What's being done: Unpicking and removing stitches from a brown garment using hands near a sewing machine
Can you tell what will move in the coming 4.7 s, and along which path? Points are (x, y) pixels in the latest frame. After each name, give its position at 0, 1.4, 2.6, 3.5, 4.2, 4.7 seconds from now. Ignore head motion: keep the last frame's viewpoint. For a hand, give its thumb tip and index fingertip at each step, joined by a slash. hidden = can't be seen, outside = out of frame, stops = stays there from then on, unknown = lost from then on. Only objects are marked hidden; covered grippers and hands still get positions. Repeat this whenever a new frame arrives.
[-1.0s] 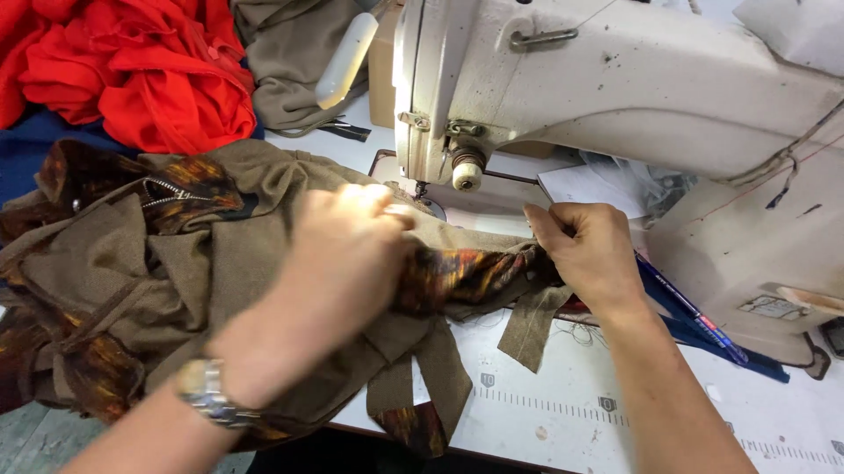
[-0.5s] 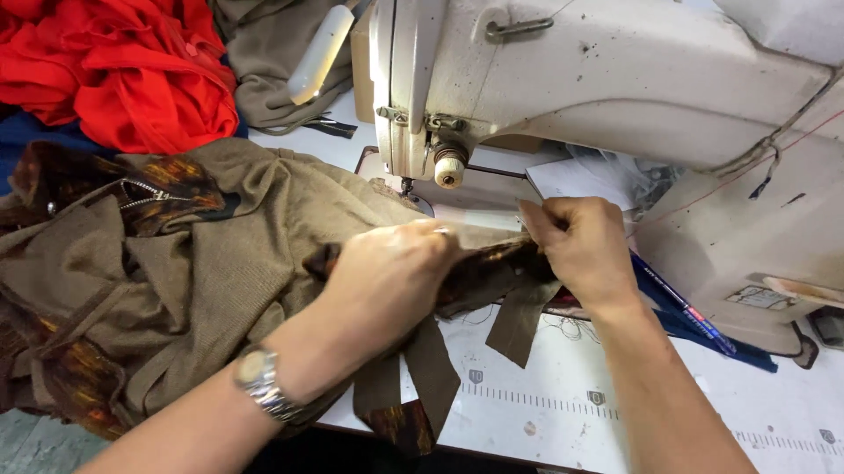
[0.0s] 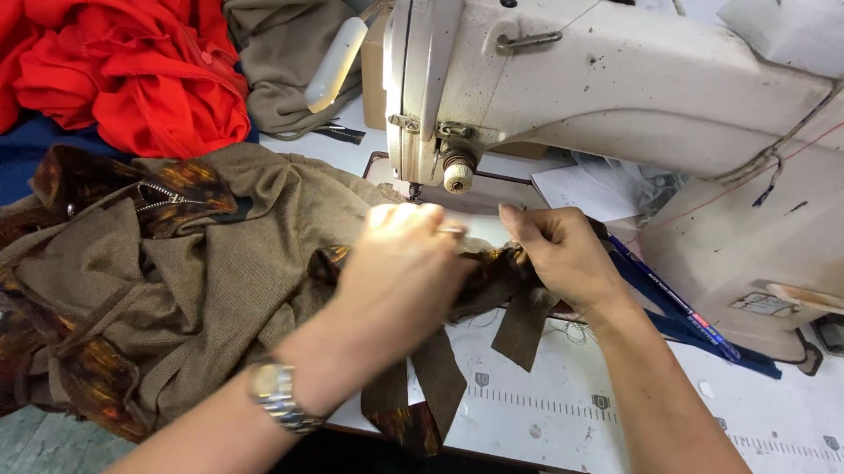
left hand: (464, 270)/(454, 252) (420, 242)/(394, 266) (420, 277)/(374, 299) (498, 258)/(499, 241) (472, 262)/(463, 262) (489, 263)/(467, 271)
right hand: (510, 215)/(522, 262) (513, 212)/(571, 247) (524, 210)/(575, 247) (524, 216)/(555, 258) (539, 194)/(546, 246) (511, 217)/(501, 224)

